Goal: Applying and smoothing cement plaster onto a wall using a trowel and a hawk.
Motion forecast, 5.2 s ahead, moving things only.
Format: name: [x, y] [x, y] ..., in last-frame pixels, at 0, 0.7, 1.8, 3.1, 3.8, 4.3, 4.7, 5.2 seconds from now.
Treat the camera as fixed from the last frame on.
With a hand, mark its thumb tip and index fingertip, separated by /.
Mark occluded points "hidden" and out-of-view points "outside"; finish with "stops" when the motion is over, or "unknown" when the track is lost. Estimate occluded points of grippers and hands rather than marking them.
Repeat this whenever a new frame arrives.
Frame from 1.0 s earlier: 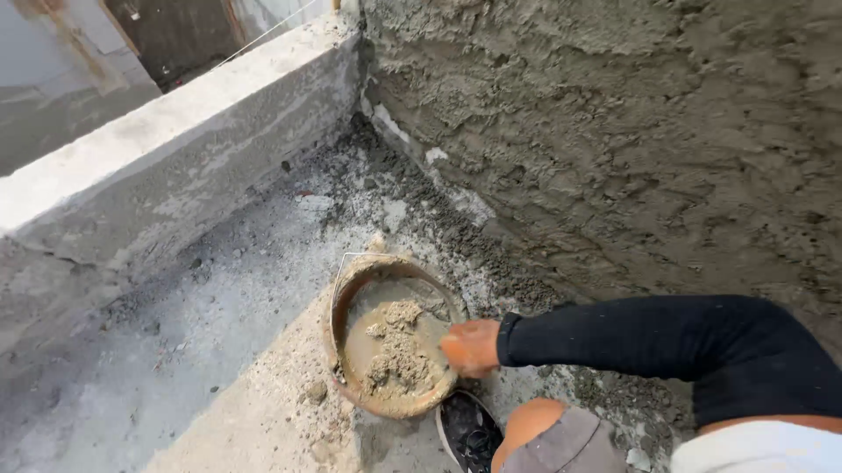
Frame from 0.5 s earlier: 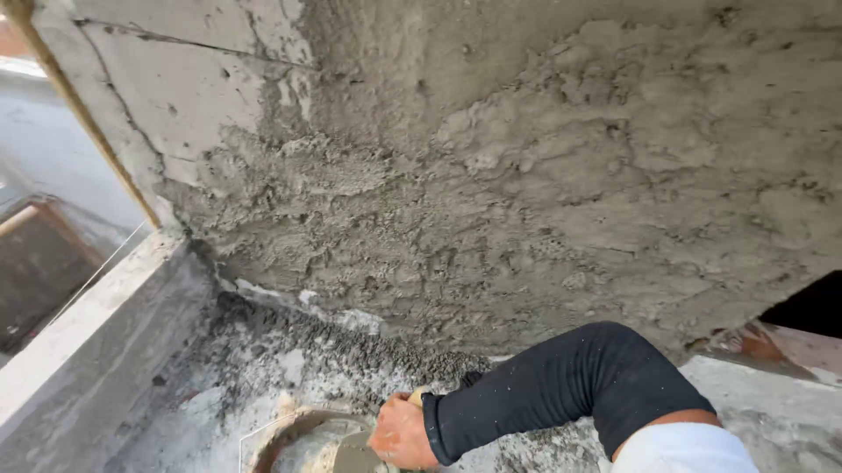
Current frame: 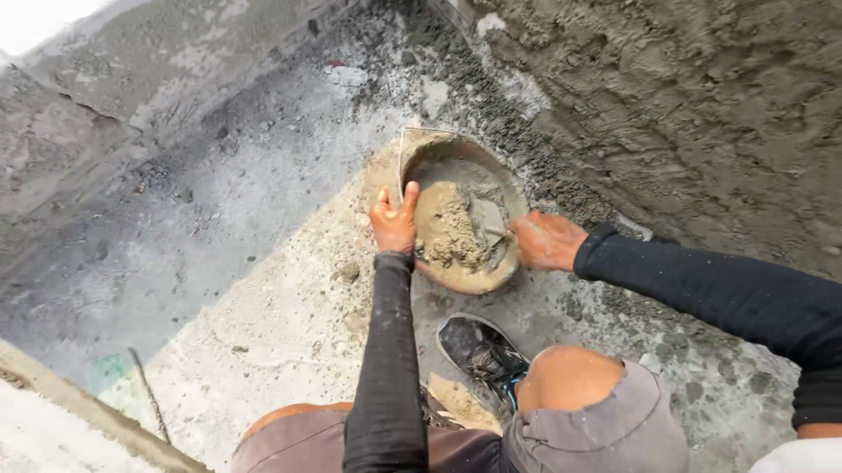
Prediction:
mortar bucket with wire handle: [460, 214] [470, 232] [473, 230] [473, 228] [482, 232] [486, 225] [488, 225] [493, 211]
trowel with wooden handle: [507, 230] [497, 210] [520, 254] [507, 190] [546, 252] [540, 213] [536, 231] [549, 203]
left hand: [413, 185]/[404, 190] [440, 192]/[432, 195] [427, 194]/[427, 199] [433, 192]/[436, 208] [427, 203]/[420, 207] [426, 200]/[427, 201] [429, 193]/[427, 199] [432, 164]/[441, 185]
right hand: [519, 241]/[514, 236] [523, 203]/[521, 202] [531, 270]/[542, 268] [539, 194]/[534, 188] [570, 267]/[573, 258] [569, 228]/[574, 222] [569, 236]/[562, 231] [583, 208]/[567, 197]

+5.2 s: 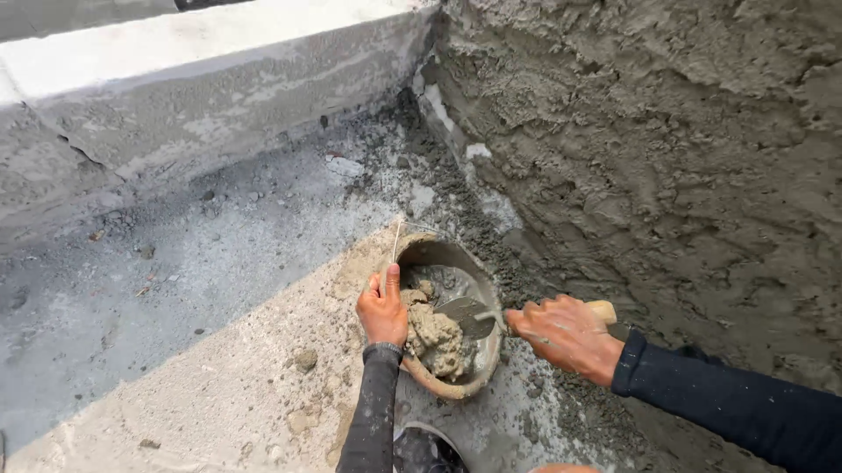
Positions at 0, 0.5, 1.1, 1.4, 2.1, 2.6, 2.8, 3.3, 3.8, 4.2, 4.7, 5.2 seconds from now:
mortar bucket with wire handle: [443, 315] [456, 302] [431, 320] [431, 320] [435, 320] [431, 322] [433, 323] [431, 316] [413, 277] [401, 298] [401, 300] [410, 303]
trowel with wooden handle: [497, 317] [513, 274] [460, 348] [459, 302] [488, 318] [494, 319] [467, 327] [497, 298] [448, 309] [422, 268] [435, 312] [458, 285]
left hand: [395, 265]/[397, 284] [413, 249]/[414, 273] [383, 273]/[379, 301] [388, 280]/[389, 293] [378, 283]/[381, 297] [375, 287]/[377, 312] [381, 288]/[383, 295] [382, 280]/[373, 296] [353, 253]/[354, 279] [346, 269]/[351, 278] [349, 275]/[346, 278] [353, 288]/[350, 291]
right hand: [526, 325]/[513, 313] [537, 289]/[540, 286] [474, 369]/[476, 363] [483, 313]/[483, 314] [505, 325]/[509, 319] [514, 316]/[523, 317] [495, 325]/[504, 325] [539, 313]/[524, 294] [465, 308]/[466, 296] [462, 271]/[453, 264] [451, 310]/[449, 301] [487, 287]/[490, 284]

